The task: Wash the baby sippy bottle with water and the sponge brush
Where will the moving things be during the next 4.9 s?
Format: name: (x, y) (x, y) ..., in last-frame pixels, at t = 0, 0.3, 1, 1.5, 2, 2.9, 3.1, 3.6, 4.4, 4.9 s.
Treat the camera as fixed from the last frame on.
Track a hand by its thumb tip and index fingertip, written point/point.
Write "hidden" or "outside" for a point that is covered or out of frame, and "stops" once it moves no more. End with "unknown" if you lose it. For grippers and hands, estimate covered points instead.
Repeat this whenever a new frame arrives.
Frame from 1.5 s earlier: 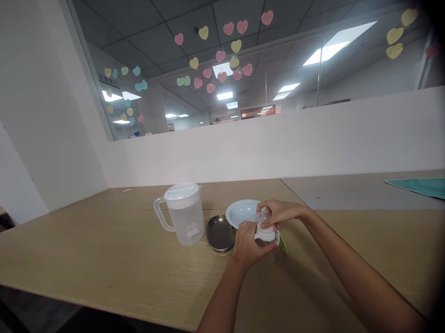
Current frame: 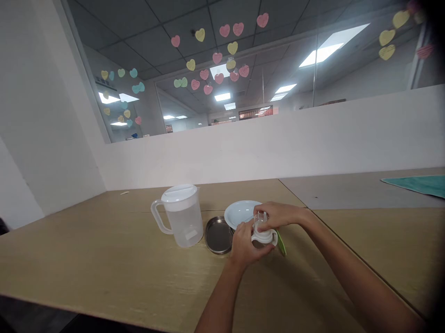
clear bottle cap: (261, 221) (260, 222) (260, 222) (260, 222) (260, 220) (265, 192) (261, 209) hidden hidden hidden
left hand: (273, 246)/(258, 219) (274, 246)/(259, 222) (273, 245)/(260, 230) (272, 244)/(260, 226) (272, 243)/(261, 223) (275, 243)/(262, 222) (275, 243)/(262, 221) (274, 243)/(262, 223) (273, 244)/(263, 224) (274, 246)/(258, 216)
right hand: (261, 231)/(259, 221) (261, 232)/(258, 222) (264, 234)/(258, 223) (261, 233)/(258, 222) (258, 228)/(260, 220) (268, 201)/(264, 189) (260, 215)/(256, 206) (256, 208)/(257, 211) (269, 234)/(259, 227) (265, 218)/(268, 220)

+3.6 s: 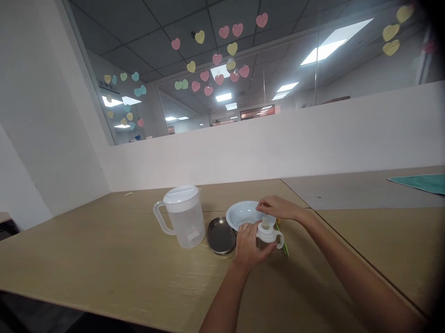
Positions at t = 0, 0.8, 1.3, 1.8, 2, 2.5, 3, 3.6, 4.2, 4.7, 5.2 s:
white screw collar ring: (266, 230) (265, 231) (266, 230) (264, 208) (264, 197) (258, 204) (252, 213) (259, 207) (258, 209) (244, 219) (243, 220)
silicone nipple with weighted straw: (266, 224) (264, 223) (266, 225) (265, 201) (267, 192) (260, 199) (256, 209) (262, 204) (260, 204) (244, 213) (248, 210)
left hand: (276, 244)/(264, 224) (274, 245)/(264, 225) (276, 247)/(259, 217) (275, 247)/(258, 217) (276, 247)/(258, 217) (262, 233)/(257, 222) (255, 228)/(253, 223) (247, 225)/(248, 218) (245, 225)/(244, 218) (248, 223)/(242, 212) (246, 224)/(239, 211)
right hand: (257, 209)/(258, 211) (271, 234)/(260, 228) (266, 219)/(270, 220) (272, 197)/(263, 197) (273, 187)/(266, 185) (260, 195)/(257, 194) (258, 203)/(260, 210) (264, 198)/(264, 200) (261, 199)/(261, 201) (245, 221)/(240, 213) (246, 217)/(235, 213)

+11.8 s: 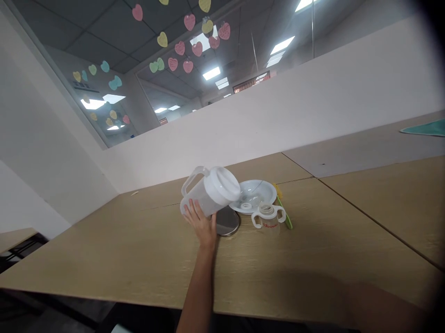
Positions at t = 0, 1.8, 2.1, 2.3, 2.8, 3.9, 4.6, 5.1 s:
translucent lidded water pitcher: (211, 193) (183, 202) (184, 208) stops
yellow sponge brush with green handle: (282, 205) (282, 205) (282, 205) (282, 205) (282, 205) (279, 202) (288, 185) (257, 195)
left hand: (215, 210)/(194, 201) (205, 208)/(177, 209) (228, 206)/(229, 198) (239, 199)/(240, 197) (250, 199)/(244, 208) (252, 194)/(245, 202) (242, 198)/(243, 195) (238, 197)/(242, 196)

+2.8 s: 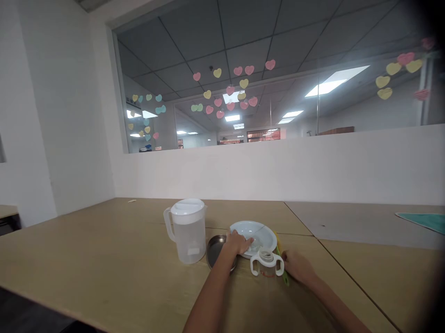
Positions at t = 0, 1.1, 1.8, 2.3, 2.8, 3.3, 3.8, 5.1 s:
silicone nipple with weighted straw: hidden hidden (243, 236) (241, 235) (238, 225) (227, 221) hidden (217, 245)
yellow sponge brush with green handle: (281, 256) (281, 251) (293, 235) (262, 236) (264, 235) (266, 232) (272, 231) (270, 234)
left hand: (253, 239)/(246, 247) (256, 234)/(248, 242) (247, 235)/(249, 233) (244, 233)/(247, 234) (239, 230)/(240, 228) (225, 227)/(226, 223) (225, 235)/(224, 233) (256, 243)/(255, 228)
right hand: (283, 257)/(284, 263) (283, 257)/(285, 262) (298, 244)/(295, 246) (281, 245)/(273, 240) (285, 246)/(274, 240) (286, 245)/(276, 239) (289, 244)/(282, 237) (284, 245)/(277, 241)

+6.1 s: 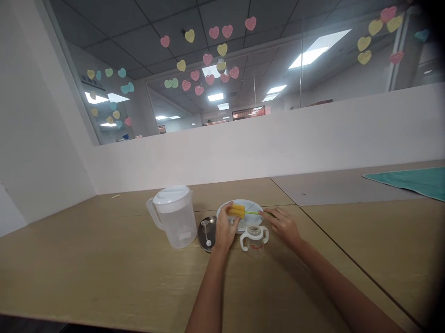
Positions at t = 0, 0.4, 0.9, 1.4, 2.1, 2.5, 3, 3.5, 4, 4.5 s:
clear bottle cap: (231, 214) (210, 216) hidden hidden (213, 223) (213, 223) (213, 223) hidden hidden hidden
yellow sponge brush with green handle: (250, 213) (256, 204) (256, 204) (256, 206) (257, 206) (258, 205) (257, 206) (257, 213) (254, 219) (251, 217)
left hand: (236, 218)/(233, 205) (216, 211)/(213, 209) (217, 224)/(212, 214) (218, 225)/(214, 214) (240, 219)/(244, 219) (244, 220)/(246, 225) (234, 214)/(234, 213) (213, 217)/(214, 212) (220, 218)/(222, 212) (226, 219)/(227, 217)
right hand: (272, 216)/(258, 213) (277, 213)/(264, 207) (275, 213)/(265, 208) (276, 214)/(265, 208) (276, 213)/(265, 208) (276, 214)/(266, 208) (275, 215)/(266, 210) (275, 217)/(264, 214) (269, 219)/(260, 217) (269, 219)/(258, 214)

